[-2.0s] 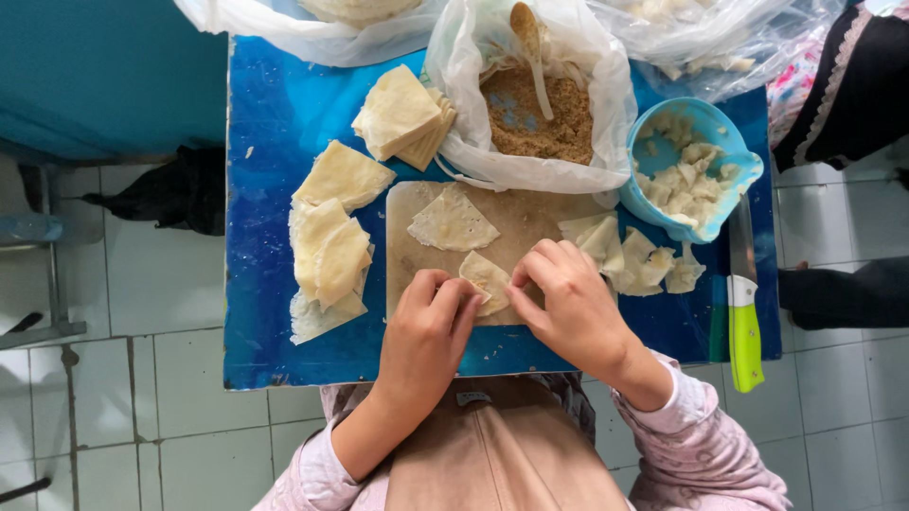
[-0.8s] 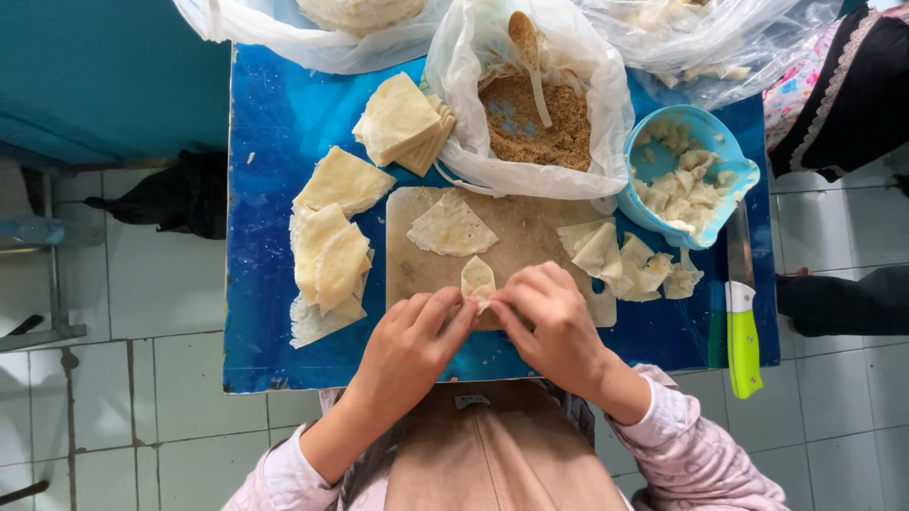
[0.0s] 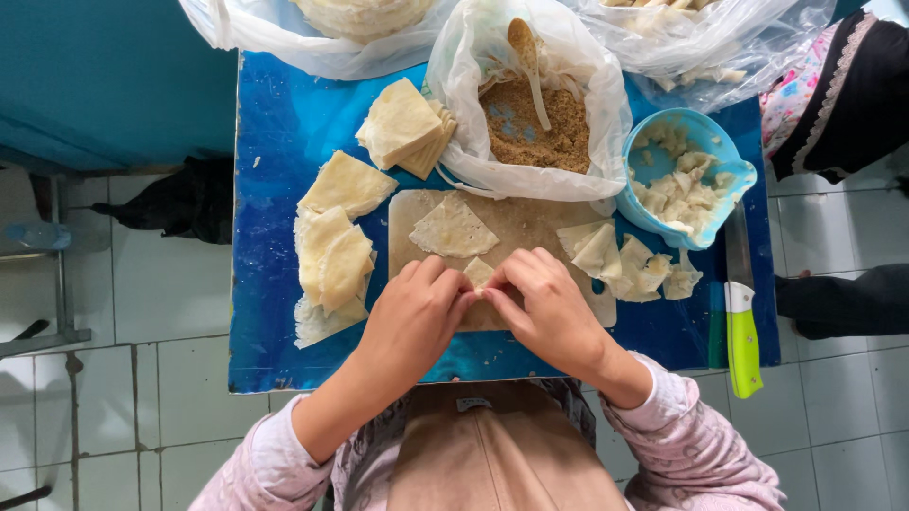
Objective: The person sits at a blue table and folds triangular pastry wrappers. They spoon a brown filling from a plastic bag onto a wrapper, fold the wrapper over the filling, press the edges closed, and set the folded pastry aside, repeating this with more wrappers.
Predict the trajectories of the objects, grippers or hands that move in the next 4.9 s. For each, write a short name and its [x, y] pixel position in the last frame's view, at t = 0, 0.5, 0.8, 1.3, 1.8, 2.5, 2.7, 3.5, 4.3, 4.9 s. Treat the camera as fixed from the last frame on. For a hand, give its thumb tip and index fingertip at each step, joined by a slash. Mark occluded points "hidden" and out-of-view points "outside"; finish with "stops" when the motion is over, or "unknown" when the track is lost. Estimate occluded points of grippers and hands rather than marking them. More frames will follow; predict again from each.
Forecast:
thin triangular pastry wrapper: [479, 275] [472, 280] [476, 272] [469, 275] [473, 267] [474, 267] [477, 262] [603, 36] hidden hidden
thin triangular pastry wrapper: [453, 230] [453, 230] [453, 230] [453, 230] [453, 230] [453, 230] [453, 230] [467, 226] [471, 229] [448, 249]
white plastic spoon: [531, 67] [531, 67] [531, 67] [531, 67] [531, 67] [531, 67] [531, 67] [531, 67] [570, 82] [538, 120]
left hand: [470, 298]/[462, 293] [455, 293]/[454, 282] [453, 312]/[468, 280] [460, 298]/[462, 264] [450, 302]/[465, 270] [466, 277]/[470, 251] [459, 292]/[472, 264] [446, 233]/[438, 231] [458, 221]/[455, 189] [425, 255]/[410, 215]
right hand: [490, 292]/[498, 288] [480, 305]/[485, 289] [481, 301]/[481, 285] [481, 290]/[479, 275] [490, 291]/[482, 269] [486, 278]/[487, 263] [490, 283]/[487, 261] [619, 47]/[632, 47] [593, 92]/[591, 87] [573, 120]/[569, 118]

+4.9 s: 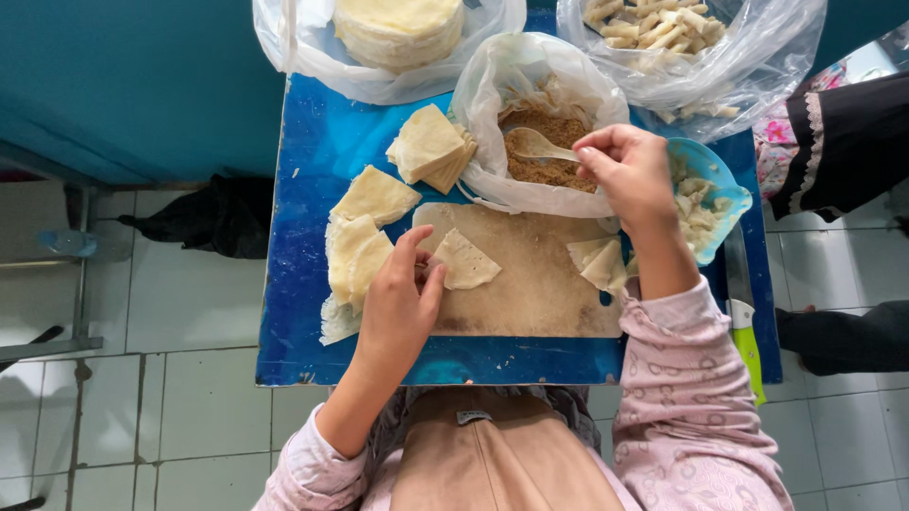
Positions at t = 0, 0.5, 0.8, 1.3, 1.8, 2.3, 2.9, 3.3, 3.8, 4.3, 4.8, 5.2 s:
white plastic spoon: [548, 148] [503, 261] [481, 275] [588, 176] [596, 186] stops
left hand: [440, 268]/[427, 230] [441, 278]/[428, 238] [444, 277]/[428, 236] [458, 269]/[452, 247] [461, 273]/[457, 258] [460, 276]/[454, 248] [448, 308]/[457, 274] [456, 266]/[452, 265] [456, 285]/[446, 286] [443, 300]/[450, 278] [439, 313]/[447, 261] [446, 286]/[448, 239]
right hand: [580, 149]/[577, 147] [546, 274]/[543, 265] [523, 325]/[510, 303] [552, 217]/[554, 209] [499, 267]/[515, 263] [492, 265]/[484, 256] [482, 280]/[483, 273] [481, 275]/[476, 265] [474, 289]/[481, 283] [470, 289]/[475, 280] [481, 294]/[468, 261] [479, 291]/[467, 253]

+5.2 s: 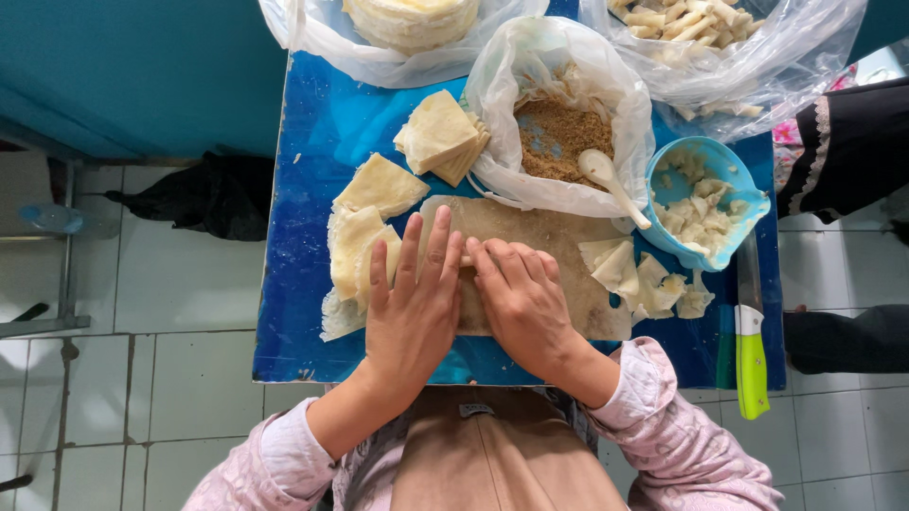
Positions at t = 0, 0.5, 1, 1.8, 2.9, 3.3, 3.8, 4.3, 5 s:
thin triangular pastry wrapper: [466, 260] [463, 237] [574, 81] hidden hidden hidden hidden hidden hidden
small stack of triangular wrappers: [384, 186] [384, 186] [384, 186] [359, 173] [382, 197] [405, 209] [421, 206] [434, 211] [424, 213]
thin triangular pastry wrapper: hidden hidden hidden hidden [500, 188] [461, 244] [479, 211] [473, 219] [458, 254]
left hand: [449, 280]/[453, 231] [405, 257]/[373, 202] [364, 252]/[324, 208] [373, 238]/[366, 241] [364, 138]/[387, 137] [424, 157]/[425, 145] [444, 182]/[436, 186] [444, 192]/[431, 188] [435, 187]/[426, 180]
right hand: [482, 285]/[472, 247] [476, 253]/[472, 225] [586, 110]/[597, 123] [393, 172]/[393, 169] [491, 113]/[488, 117] [461, 166]/[454, 156] [480, 169]/[481, 161] [475, 179]/[489, 153] [475, 228]/[476, 224]

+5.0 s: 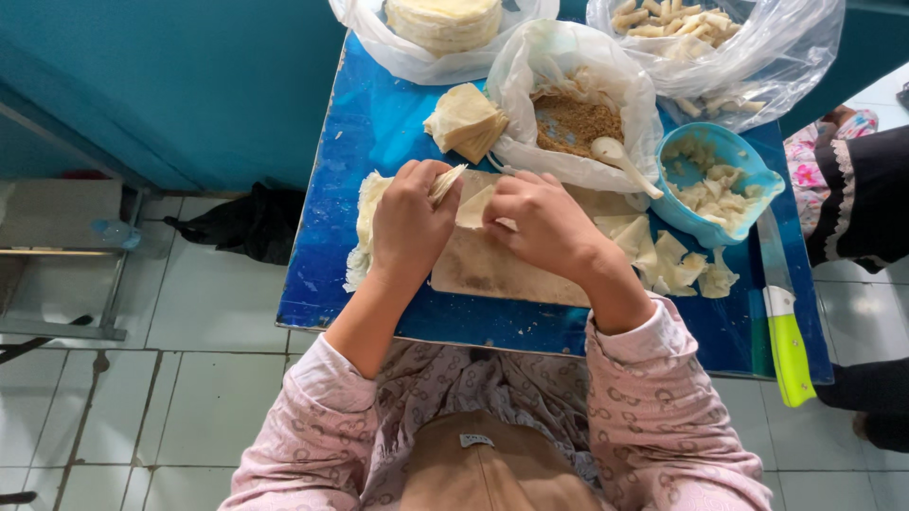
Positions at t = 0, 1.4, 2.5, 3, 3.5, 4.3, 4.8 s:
small stack of triangular wrappers: [446, 183] [429, 183] [451, 217] [448, 225] [415, 217] [452, 240] [443, 237]
thin triangular pastry wrapper: hidden hidden hidden [476, 195] [462, 234] [482, 253] [478, 250]
left hand: [458, 181]/[450, 176] [448, 172]/[453, 162] [396, 192]/[452, 175] [435, 201]/[452, 185] [430, 208]/[431, 195] [462, 253]/[451, 221] [455, 244]/[442, 207]
right hand: [494, 225]/[495, 221] [499, 169]/[489, 162] [474, 210]/[487, 200] [495, 188]/[487, 194] [477, 222]/[470, 200] [497, 237]/[499, 231] [495, 247]/[499, 242]

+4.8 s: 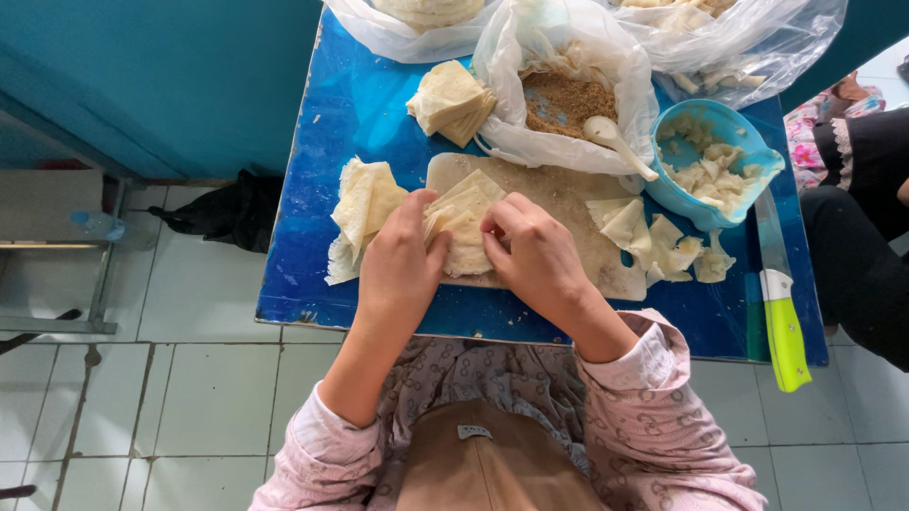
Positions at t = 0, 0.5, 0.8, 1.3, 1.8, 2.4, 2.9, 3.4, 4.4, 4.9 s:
small stack of triangular wrappers: [430, 224] [395, 213] [453, 230] [414, 234] [410, 249] [433, 251] [398, 249] [441, 238] [361, 218] [352, 228]
thin triangular pastry wrapper: [464, 238] [458, 240] [460, 232] [465, 217] stops
thin triangular pastry wrapper: hidden hidden hidden [501, 199] [446, 242] [475, 258] [456, 259] [455, 240] stops
left hand: [444, 231]/[430, 193] [397, 207]/[409, 186] [415, 223]/[456, 188] [390, 226]/[404, 190] [417, 236]/[418, 214] [450, 255]/[437, 234] [394, 245]/[404, 231] [398, 240]/[432, 193] [368, 233]/[349, 202] [449, 292]/[455, 267]
right hand: [486, 233]/[490, 228] [483, 226]/[486, 222] [449, 261]/[459, 238] [530, 184]/[518, 185] [476, 232]/[469, 208] [483, 244]/[483, 240] [478, 248]/[483, 246] [449, 264]/[451, 254] [491, 298]/[483, 279] [488, 310]/[473, 284]

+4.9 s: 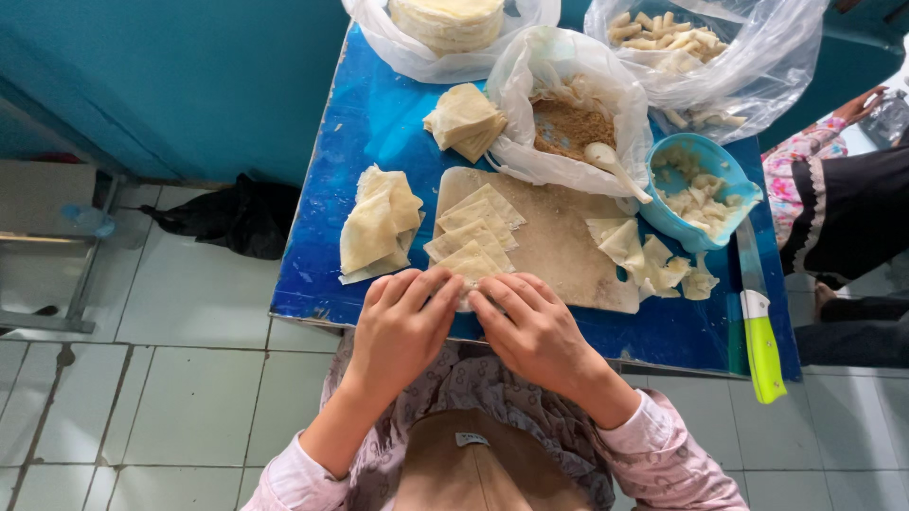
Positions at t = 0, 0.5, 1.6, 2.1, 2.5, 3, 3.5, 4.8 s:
left hand: [451, 301]/[458, 277] [429, 307]/[431, 287] [461, 333]/[462, 304] [472, 342]/[470, 311] [480, 347]/[471, 311] [484, 346]/[473, 309] [481, 358]/[470, 309] [458, 330]/[448, 285]
right hand: [487, 320]/[474, 294] [690, 267]/[701, 241] [543, 318]/[475, 286] [538, 310]/[483, 288] [572, 286]/[512, 261] [568, 280]/[512, 254] [571, 262]/[508, 234] [617, 235]/[607, 197]

